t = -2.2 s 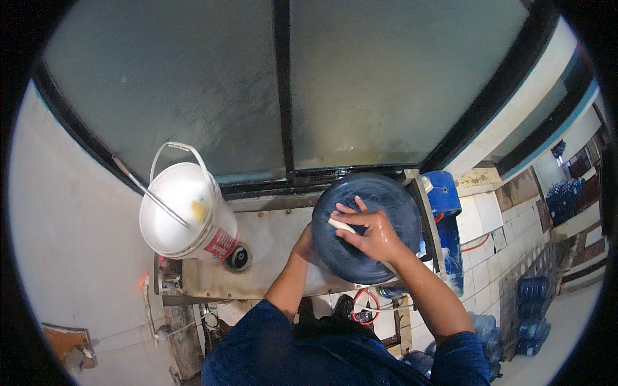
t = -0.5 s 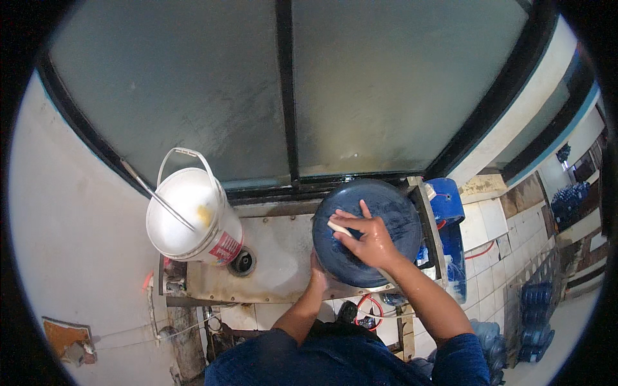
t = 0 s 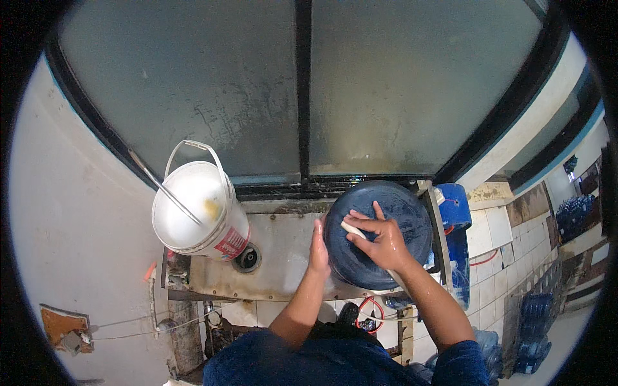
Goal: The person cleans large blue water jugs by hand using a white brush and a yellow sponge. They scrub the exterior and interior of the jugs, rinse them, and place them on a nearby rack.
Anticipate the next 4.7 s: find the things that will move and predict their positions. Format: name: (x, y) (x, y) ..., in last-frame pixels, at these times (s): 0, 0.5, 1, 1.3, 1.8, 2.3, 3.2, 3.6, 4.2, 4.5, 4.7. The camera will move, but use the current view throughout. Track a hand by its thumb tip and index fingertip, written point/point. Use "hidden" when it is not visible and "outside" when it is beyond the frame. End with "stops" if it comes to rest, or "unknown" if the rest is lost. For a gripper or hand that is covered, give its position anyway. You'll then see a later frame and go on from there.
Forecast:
left hand: (318, 218)/(337, 208) (337, 209)/(353, 212) (333, 229)/(345, 227) (336, 234)/(346, 230) (333, 223)/(347, 220) (330, 200)/(352, 197) unknown
right hand: (351, 239)/(345, 225) (347, 242)/(342, 228) (344, 244)/(339, 227) (344, 248)/(338, 233) (346, 246)/(341, 232) (345, 245)/(340, 231) (345, 246)/(339, 230) (344, 250)/(339, 234) (349, 243)/(344, 229) (352, 246)/(348, 231) (354, 244)/(348, 229)

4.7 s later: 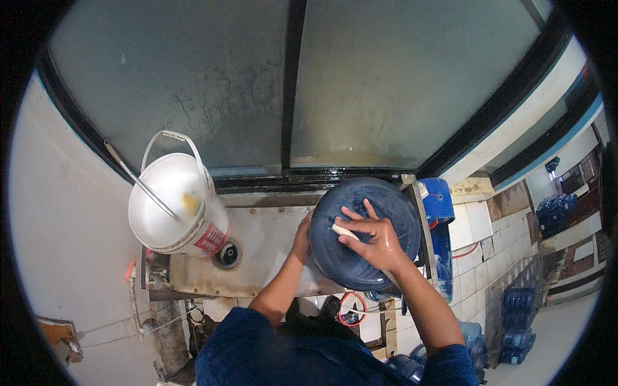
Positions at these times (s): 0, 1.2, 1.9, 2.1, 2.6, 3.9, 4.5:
white water hose: (373, 257) (370, 256) (371, 254) (372, 254) (374, 255) (378, 246) (379, 243)
left hand: (312, 214)/(329, 211) (326, 204)/(344, 207) (309, 239)/(317, 237) (315, 222)/(328, 222) (309, 203)/(332, 195) (312, 206)/(331, 209) (337, 190)/(351, 178)
right hand: (344, 240)/(338, 224) (338, 241)/(334, 226) (338, 238)/(333, 223) (341, 239)/(336, 224) (344, 240)/(339, 225) (346, 229)/(342, 216) (349, 225)/(344, 212)

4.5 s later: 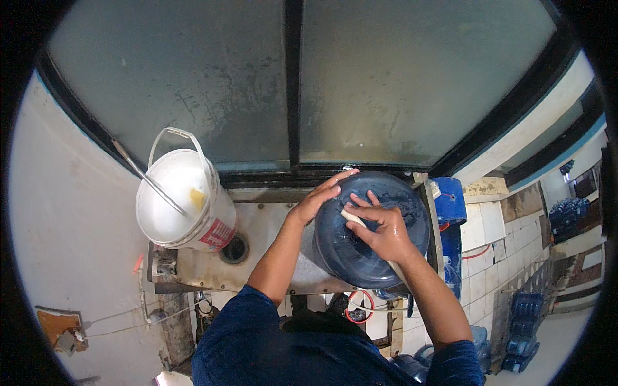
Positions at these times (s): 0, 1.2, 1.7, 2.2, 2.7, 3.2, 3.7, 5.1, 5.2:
white water hose: (382, 246) (372, 255) (373, 255) (369, 259) (371, 259) (373, 259) (377, 256) (397, 286) (407, 277)
left hand: (340, 189)/(356, 176) (310, 219)/(330, 216) (341, 177)/(362, 186) (322, 225)/(337, 227) (325, 213)/(345, 219) (327, 193)/(341, 180) (327, 203)/(348, 209) (408, 278)/(408, 285) (412, 256)/(413, 263)
right hand: (352, 226)/(347, 213) (339, 240)/(333, 227) (341, 239)/(335, 226) (337, 243)/(331, 229) (339, 246)/(332, 232) (341, 245)/(334, 231) (343, 244)/(335, 228) (420, 241)/(411, 236) (431, 300)/(422, 289)

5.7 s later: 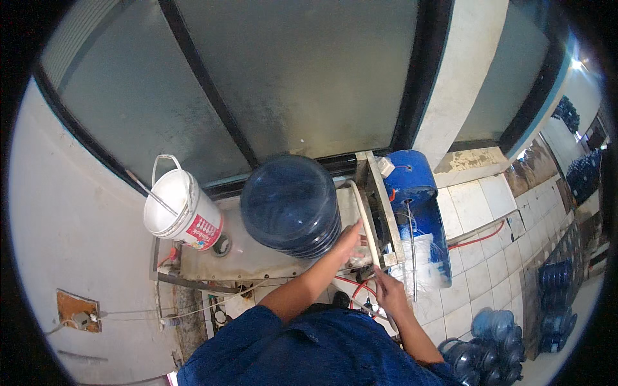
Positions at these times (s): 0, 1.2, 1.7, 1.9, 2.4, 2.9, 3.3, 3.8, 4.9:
large dark blue water jug with label: (292, 207) (288, 205) (287, 205) (296, 209) (292, 183) (342, 251) (365, 352) (415, 366) (542, 283)
left hand: (359, 219)/(363, 231) (258, 183)/(253, 177) (272, 178)/(256, 167) (256, 188)/(257, 193) (247, 185)/(261, 183) (283, 222)/(304, 226) (368, 322)/(372, 332) (418, 346)/(419, 346) (537, 268)/(532, 259)
right hand: (378, 284)/(376, 269) (316, 174)/(315, 157) (335, 173)/(330, 168) (346, 209)/(344, 214) (355, 221)/(343, 222) (367, 292)/(358, 276) (377, 385)/(377, 372) outside/(423, 385) (542, 303)/(548, 305)

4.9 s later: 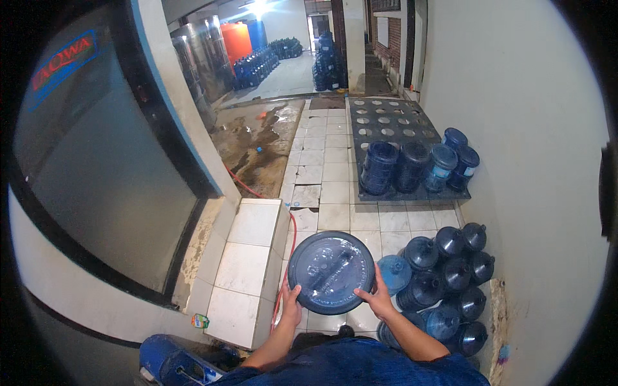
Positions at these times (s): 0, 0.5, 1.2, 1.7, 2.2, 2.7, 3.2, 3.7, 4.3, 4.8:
large dark blue water jug with label: (331, 272) (372, 202) (424, 135) (421, 116) (429, 135) (427, 144) (427, 144) hidden hidden hidden
left hand: (298, 287)/(291, 277) (342, 205)/(337, 202) (404, 127)/(405, 121) (410, 114)/(401, 111) (421, 136)/(411, 138) (428, 154)/(418, 145) (417, 140)/(412, 141) (376, 237)/(370, 247) (409, 255)/(408, 262) (393, 240)/(397, 243)
right hand: (353, 293)/(374, 264) (389, 216)/(407, 201) (439, 152)/(451, 155) (434, 118)/(444, 113) (441, 134)/(445, 128) (435, 151)/(437, 149) (429, 147)/(428, 145) (389, 172)/(383, 172) (347, 194)/(346, 195) (268, 240)/(265, 240)

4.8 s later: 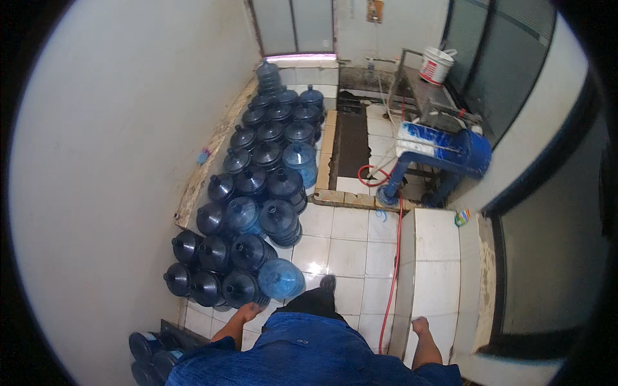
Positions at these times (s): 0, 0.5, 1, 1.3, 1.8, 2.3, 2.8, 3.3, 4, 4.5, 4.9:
large grey-blue water jug: (268, 78) (268, 78) (268, 78) (268, 78) (268, 78) (268, 78) (263, 77) (277, 73) (348, 32) (411, 50) (438, 70)
left hand: (262, 309)/(258, 307) (279, 254)/(275, 254) (312, 146)/(307, 148) (287, 157)/(282, 163) (285, 122)/(283, 127) (288, 67)/(286, 70) (300, 67)/(298, 71) (303, 64)/(302, 67) (328, 39)/(333, 52) (395, 50)/(399, 63) (425, 69)/(424, 82)
right hand: (410, 319)/(412, 320) (390, 243)/(391, 241) (395, 199)/(394, 203) (369, 125)/(367, 128) (368, 107)/(369, 111) (324, 82)/(325, 83) (264, 65)/(260, 64) (281, 59)/(282, 58) (348, 15)/(349, 15) (404, 33)/(405, 32) (440, 55)/(442, 55)

